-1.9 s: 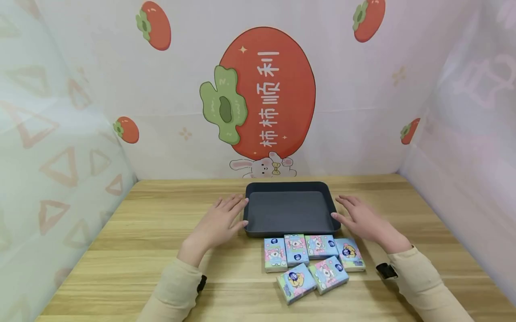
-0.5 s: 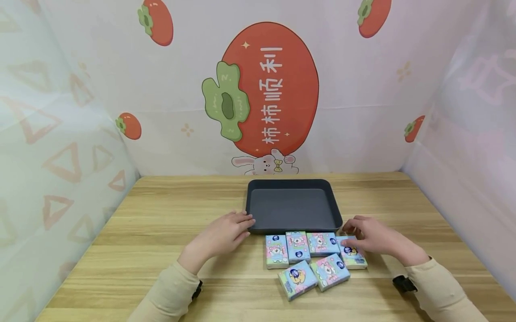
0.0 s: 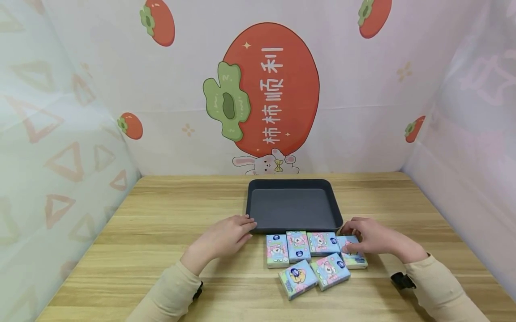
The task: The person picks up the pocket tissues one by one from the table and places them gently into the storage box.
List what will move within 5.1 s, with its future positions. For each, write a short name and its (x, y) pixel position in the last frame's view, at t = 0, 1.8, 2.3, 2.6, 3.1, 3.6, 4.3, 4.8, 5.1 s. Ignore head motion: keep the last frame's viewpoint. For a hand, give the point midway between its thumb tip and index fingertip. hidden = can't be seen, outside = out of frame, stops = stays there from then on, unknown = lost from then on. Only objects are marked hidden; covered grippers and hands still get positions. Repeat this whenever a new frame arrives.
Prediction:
blue tissue pack with yellow cartoon: (352, 251) (355, 251) (360, 248) (361, 244) (355, 235) (348, 227) (331, 213) (319, 205) (314, 202)
right hand: (339, 244) (343, 244) (350, 240) (354, 234) (351, 224) (348, 216) (334, 205) (324, 200) (318, 197)

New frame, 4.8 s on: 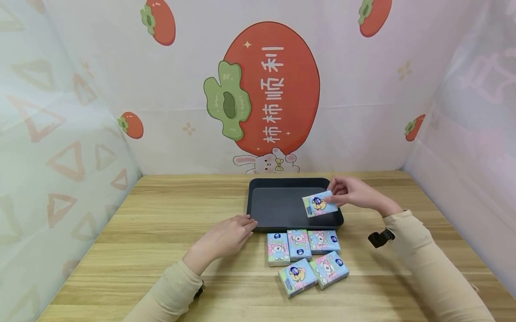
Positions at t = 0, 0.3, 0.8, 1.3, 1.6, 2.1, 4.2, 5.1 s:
blue tissue pack with yellow cartoon: (320, 204) (314, 201) (304, 198) (294, 196) (290, 194) (283, 192) (267, 188) (264, 190)
right hand: (325, 198) (319, 196) (308, 192) (299, 190) (294, 189) (286, 187) (269, 185) (268, 186)

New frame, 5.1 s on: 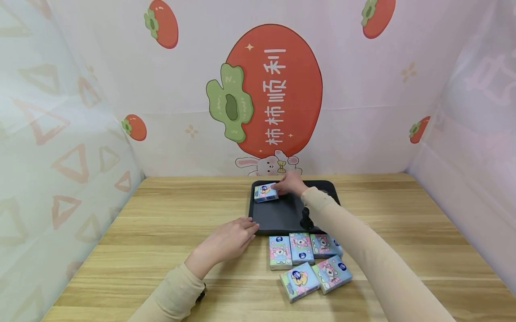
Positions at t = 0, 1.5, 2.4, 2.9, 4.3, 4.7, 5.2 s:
right hand: (271, 188) (272, 189) (273, 189) (275, 191) (286, 205) (292, 214) (303, 231)

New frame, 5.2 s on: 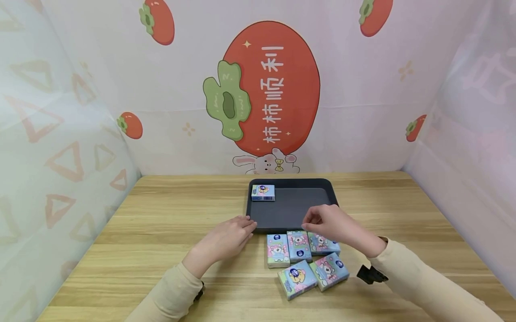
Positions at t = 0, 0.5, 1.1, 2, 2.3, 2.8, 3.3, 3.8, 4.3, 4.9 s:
right hand: (301, 229) (308, 242) (320, 251) (328, 264) (329, 268) (327, 274) (329, 274) (332, 275) (332, 274) (330, 264)

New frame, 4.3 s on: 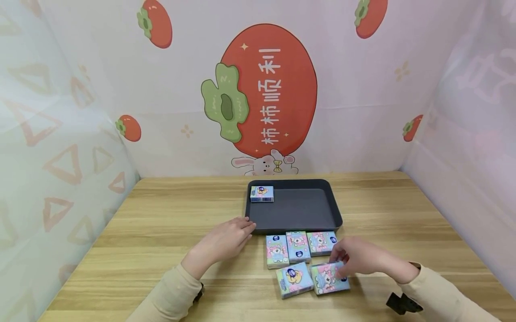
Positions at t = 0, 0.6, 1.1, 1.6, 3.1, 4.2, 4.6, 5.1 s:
blue tissue pack with pink cartoon: (330, 278) (328, 269) (326, 257) (320, 238) (309, 211) (296, 197) (292, 194) (290, 193)
right hand: (331, 274) (328, 264) (327, 252) (322, 233) (311, 203) (299, 192) (296, 190) (293, 188)

